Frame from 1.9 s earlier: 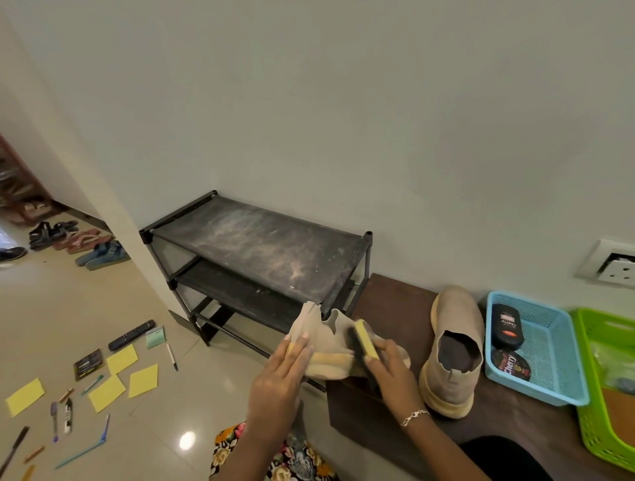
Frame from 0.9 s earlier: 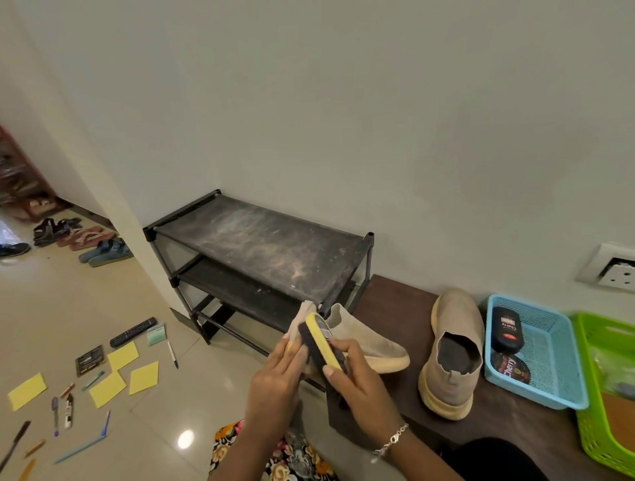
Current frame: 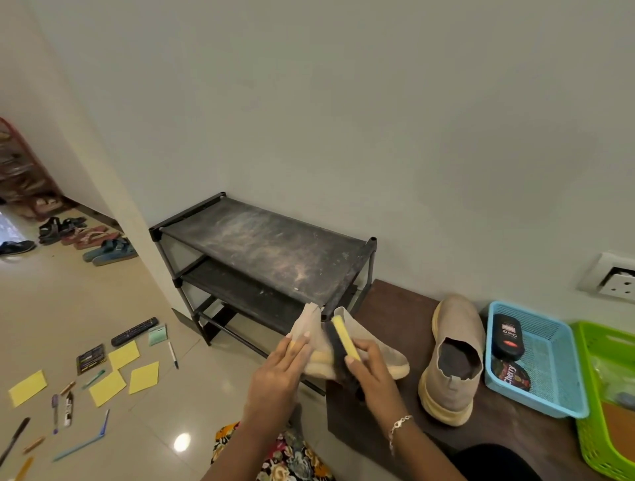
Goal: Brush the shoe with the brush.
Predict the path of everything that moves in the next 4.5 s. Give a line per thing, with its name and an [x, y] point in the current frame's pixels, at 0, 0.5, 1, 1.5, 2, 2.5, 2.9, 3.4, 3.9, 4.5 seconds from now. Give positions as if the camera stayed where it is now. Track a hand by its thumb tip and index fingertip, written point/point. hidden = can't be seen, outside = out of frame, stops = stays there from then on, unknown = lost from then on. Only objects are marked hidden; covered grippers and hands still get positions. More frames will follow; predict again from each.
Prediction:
beige slip-on shoe: [352, 342] [339, 350] [337, 344] [371, 341] [378, 335] [391, 337] [386, 328] [375, 311] [368, 304] [350, 301]
yellow shoe brush with black bristles: [343, 342] [370, 349] [366, 341] [410, 334] [430, 328] [439, 327] [429, 313] [404, 307] [393, 300] [368, 298]
left hand: [297, 403]/[314, 349] [297, 413]/[315, 352] [315, 378]/[324, 336] [366, 323]/[374, 295] [397, 310]/[375, 279] [392, 307]/[392, 283] [384, 303]/[395, 291] [365, 287]/[369, 260] [376, 318]/[364, 251] [363, 321]/[345, 249]
right hand: [348, 358]/[346, 345] [371, 355]/[369, 346] [364, 347]/[365, 325] [410, 338]/[412, 320] [432, 328]/[433, 314] [439, 327]/[442, 313] [428, 310]/[431, 299] [398, 312]/[410, 288] [386, 305]/[399, 285] [368, 309]/[375, 285]

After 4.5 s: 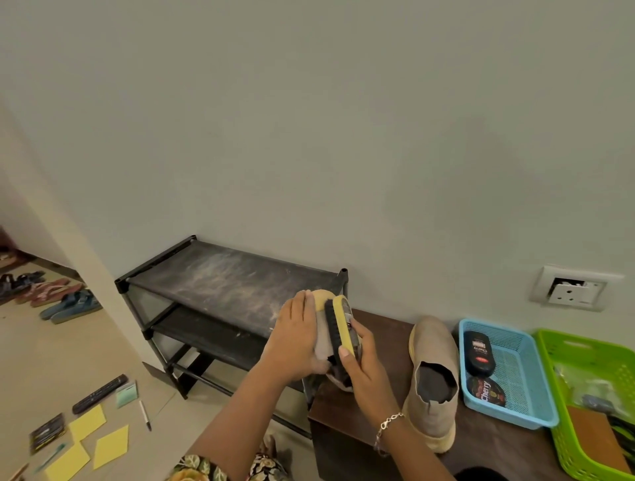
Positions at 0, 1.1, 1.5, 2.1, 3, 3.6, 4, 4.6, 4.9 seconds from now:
beige slip-on shoe: [323, 337] [302, 395] [296, 406] [290, 420] [303, 413] [311, 420] [319, 412] [325, 402] [333, 400]
yellow shoe brush with black bristles: [339, 333] [269, 422] [257, 434] [314, 415] [276, 416] [323, 393] [367, 382] [365, 394] [375, 384]
left hand: [338, 356]/[314, 286] [297, 453]/[239, 402] [289, 470]/[236, 418] [292, 477]/[237, 420] [296, 477]/[248, 416] outside/[258, 424] [311, 465]/[268, 414] [303, 424]/[308, 427] [309, 409]/[300, 406]
right hand: [339, 345]/[345, 320] [276, 449]/[267, 409] [264, 458]/[256, 418] [317, 435]/[319, 401] [273, 435]/[274, 411] [323, 409]/[321, 385] [362, 395]/[375, 374] [362, 403]/[369, 387] [372, 393]/[375, 380]

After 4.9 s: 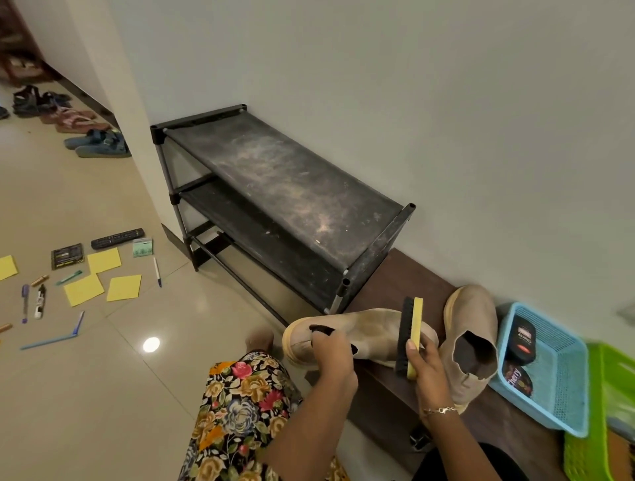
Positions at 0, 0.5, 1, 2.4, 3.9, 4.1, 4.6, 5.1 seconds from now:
beige slip-on shoe: [365, 335] [369, 335] [365, 340] [350, 347] [335, 328] [344, 321] [339, 330] [351, 325]
yellow shoe brush with black bristles: [411, 335] [412, 346] [412, 347] [379, 302] [354, 330] [338, 343] [368, 323] [322, 353]
left hand: [339, 335]/[326, 327] [339, 332]/[350, 317] [316, 335]/[320, 324] [313, 380]/[319, 361] [317, 385]/[291, 321] [312, 388]/[287, 322] [307, 382]/[284, 329] [304, 364]/[281, 327]
right hand: [406, 343]/[410, 330] [412, 352]/[416, 337] [408, 356]/[415, 337] [374, 315]/[387, 295] [354, 351]/[366, 321] [343, 363]/[352, 329] [364, 344]/[380, 317] [331, 372]/[335, 336]

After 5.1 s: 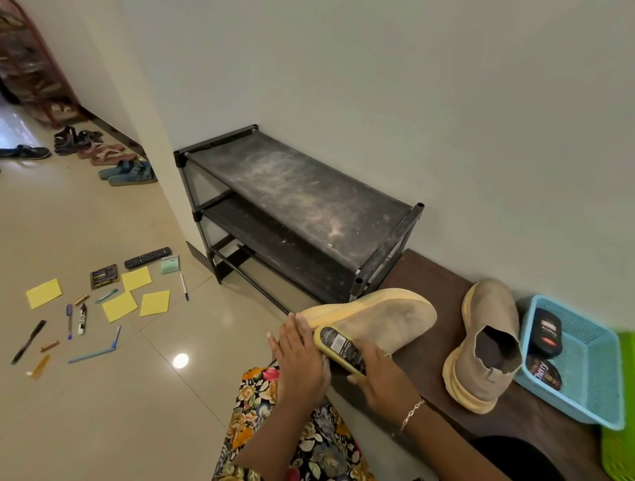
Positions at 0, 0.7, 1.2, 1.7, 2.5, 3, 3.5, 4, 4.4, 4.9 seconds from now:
beige slip-on shoe: [367, 323] [368, 328] [375, 333] [366, 343] [359, 338] [354, 341] [370, 341] [362, 353] [351, 348] [352, 340]
yellow shoe brush with black bristles: [340, 350] [400, 324] [409, 322] [411, 330] [400, 332] [371, 330] [336, 340] [411, 340] [369, 344] [398, 335]
left hand: [324, 363]/[300, 329] [344, 359]/[333, 311] [349, 324]/[340, 296] [328, 336]/[330, 325] [326, 332]/[317, 309] [327, 334]/[319, 322] [323, 340]/[318, 323] [323, 336]/[319, 330] [316, 333]/[318, 335] [313, 330]/[318, 335]
right hand: [349, 368]/[351, 334] [398, 341]/[410, 322] [405, 338]/[418, 319] [405, 348]/[417, 326] [397, 352]/[414, 331] [368, 349]/[375, 329] [338, 365]/[339, 341] [403, 361]/[417, 352] [368, 365]/[377, 342] [395, 354]/[411, 337]

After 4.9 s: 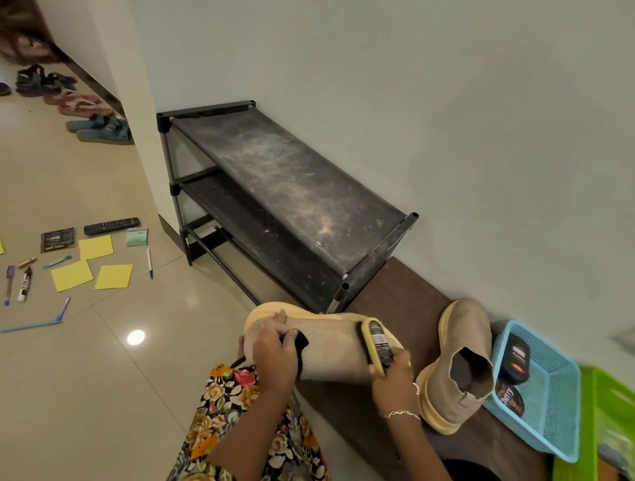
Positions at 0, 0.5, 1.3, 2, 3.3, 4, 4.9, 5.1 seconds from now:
beige slip-on shoe: [329, 347] [329, 350] [348, 339] [346, 321] [361, 343] [376, 346] [361, 357] [355, 360]
yellow shoe brush with black bristles: [377, 347] [397, 341] [416, 347] [423, 357] [402, 359] [356, 332] [399, 366] [368, 354]
left hand: [289, 331]/[293, 338] [290, 332]/[292, 337] [321, 320]/[320, 282] [375, 366]/[389, 340] [326, 324]/[331, 293] [325, 308]/[325, 308] [335, 351]/[340, 353] [329, 353]/[327, 341]
right hand: [371, 366]/[389, 350] [380, 356]/[399, 350] [409, 353]/[414, 345] [393, 372]/[418, 355] [370, 371]/[392, 356] [345, 355]/[364, 331] [364, 378]/[391, 368] [361, 369]/[379, 342]

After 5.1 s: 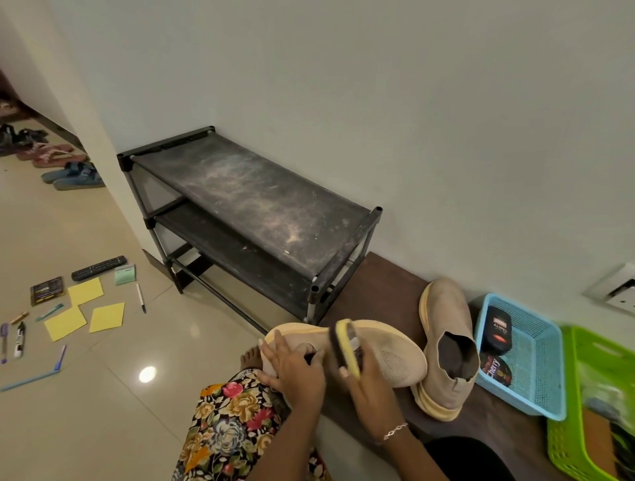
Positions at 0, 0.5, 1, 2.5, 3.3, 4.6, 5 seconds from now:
beige slip-on shoe: [337, 357] [341, 366] [327, 373] [417, 320] [418, 320] [365, 280] [366, 299]
yellow shoe brush with black bristles: [346, 349] [330, 351] [358, 356] [475, 253] [472, 318] [371, 310] [400, 353]
left hand: [311, 355]/[309, 344] [304, 355]/[305, 357] [302, 341]/[303, 340] [397, 358]/[410, 347] [417, 302]/[428, 264] [358, 295]/[349, 258] [353, 286]/[346, 249]
right hand: [341, 365]/[357, 336] [329, 361]/[328, 327] [357, 354]/[360, 330] [461, 253]/[492, 235] [471, 308]/[476, 297] [363, 319]/[373, 316] [386, 352]/[394, 366]

